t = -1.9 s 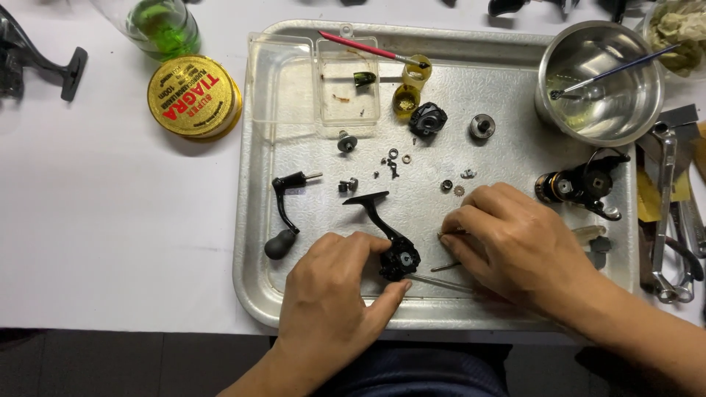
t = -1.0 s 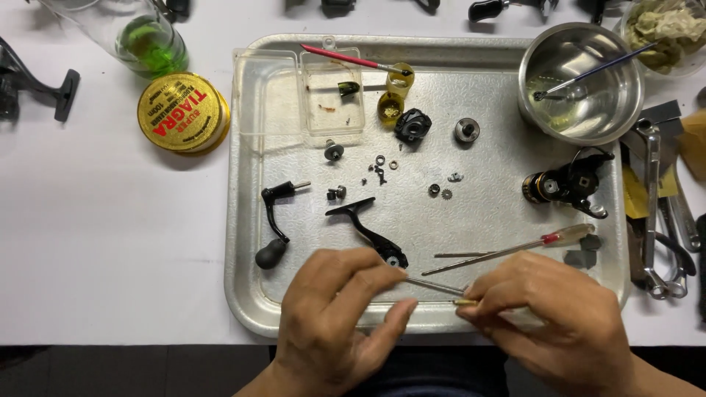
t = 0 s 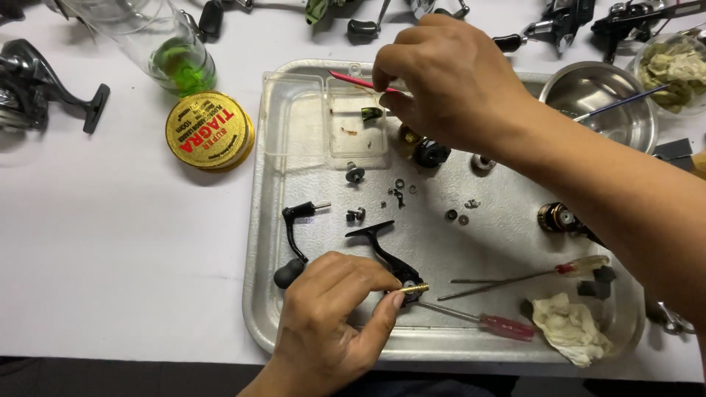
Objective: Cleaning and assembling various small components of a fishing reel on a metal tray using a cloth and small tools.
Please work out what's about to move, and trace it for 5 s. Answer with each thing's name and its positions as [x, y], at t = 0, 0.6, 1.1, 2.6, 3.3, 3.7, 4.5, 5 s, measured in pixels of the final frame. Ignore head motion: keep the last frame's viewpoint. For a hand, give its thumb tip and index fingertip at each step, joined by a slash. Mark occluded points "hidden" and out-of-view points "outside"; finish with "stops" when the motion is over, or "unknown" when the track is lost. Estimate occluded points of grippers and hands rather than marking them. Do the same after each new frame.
brass pinion gear shaft: [413, 289] [409, 286] [411, 286] [406, 274] [432, 280] [435, 282] stops
red-handled paintbrush: [375, 86] [367, 79] hidden [576, 140] [553, 242] [522, 255] [528, 255] [523, 260]
left hand: [399, 289]/[396, 289] [398, 287]/[393, 284] [400, 288]/[395, 287] [396, 274]/[391, 278] [419, 276]/[415, 282] [425, 279]/[420, 282] stops
right hand: [390, 95]/[390, 83] [370, 87]/[369, 73] unknown

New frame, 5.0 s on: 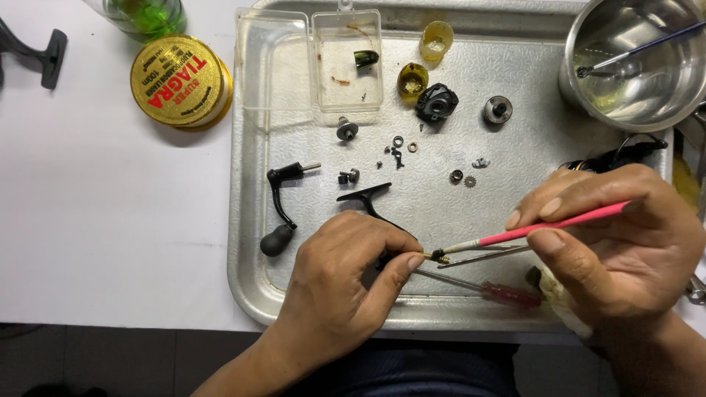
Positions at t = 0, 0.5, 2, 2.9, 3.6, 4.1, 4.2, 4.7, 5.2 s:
brass pinion gear shaft: [434, 258] [432, 259] [438, 267] [431, 263] [429, 262] [427, 261] [426, 262] [416, 270] [412, 267]
red-handled paintbrush: [534, 229] [530, 229] [527, 216] [535, 217] [537, 240] [592, 176] [614, 147] [362, 29] [354, 27]
left hand: [421, 255]/[414, 257] [421, 257]/[421, 255] [416, 261]/[429, 261] [422, 261]/[422, 258] [419, 256]/[409, 263] [420, 257]/[414, 262] [419, 258]/[416, 261] [411, 264]/[407, 266] [408, 265]/[403, 266]
right hand: [538, 232]/[565, 217] [537, 227]/[560, 210] [527, 217]/[549, 202] [539, 221]/[562, 205] [530, 244]/[556, 231] [605, 178]/[620, 160] [614, 141]/[635, 114] [370, 51]/[367, 24] [359, 38]/[354, 20]

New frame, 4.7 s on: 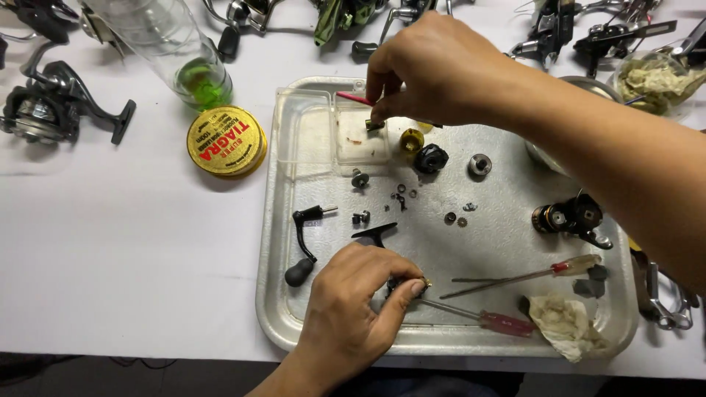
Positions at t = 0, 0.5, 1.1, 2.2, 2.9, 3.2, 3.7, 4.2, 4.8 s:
red-handled paintbrush: [375, 104] [366, 101] [369, 108] [374, 175] [372, 104] [365, 95] [365, 101] [371, 103] [363, 106]
right hand: [380, 119]/[378, 100] [370, 108]/[366, 95] [368, 115]/[366, 95] [378, 181]/[399, 164] [385, 104]/[387, 99] [380, 95]/[381, 91] [381, 95]/[381, 93] [379, 108]/[381, 95] [374, 111]/[375, 106]

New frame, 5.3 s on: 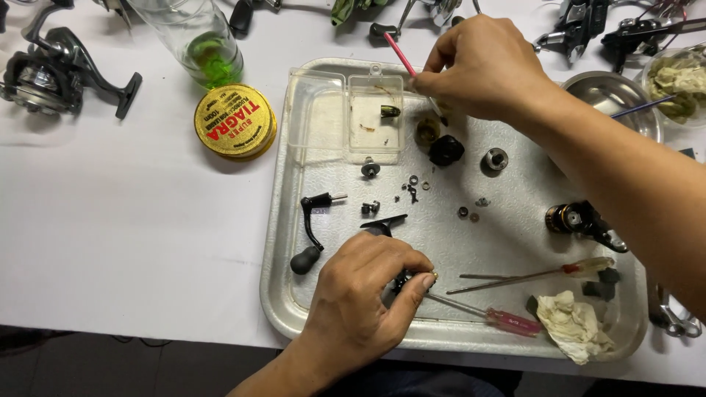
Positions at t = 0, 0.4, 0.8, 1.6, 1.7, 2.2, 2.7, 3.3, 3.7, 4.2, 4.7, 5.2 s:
brass pinion gear shaft: [434, 276] [434, 274] [433, 273] [436, 262] [436, 259] [441, 251] [498, 244] [547, 204] [566, 186] [571, 185] [560, 207] [518, 247]
small dark ball bearing: [463, 212] [463, 212] [463, 212] [463, 212] [463, 212] [463, 212] [463, 212] [463, 212] [464, 215] [465, 222] [466, 229] [463, 240]
left hand: [429, 272]/[427, 274] [430, 271]/[425, 274] [429, 271]/[426, 273] [428, 263]/[425, 261] [428, 260]/[426, 259] [428, 250]/[427, 248] [486, 242]/[483, 237] [522, 217]/[528, 185] [453, 203]/[451, 213] [464, 207]/[455, 207] [474, 226]/[477, 222] [464, 236]/[472, 232]
right hand: [414, 81]/[430, 86] [410, 87]/[428, 95] [407, 90]/[421, 97] [534, 146]/[539, 148] [536, 175]/[541, 175] [490, 247]/[495, 237] [506, 256]/[511, 242] [567, 208]/[563, 200] [583, 195]/[585, 187] [591, 195]/[591, 188] [581, 215]/[581, 208] [533, 249]/[539, 242]

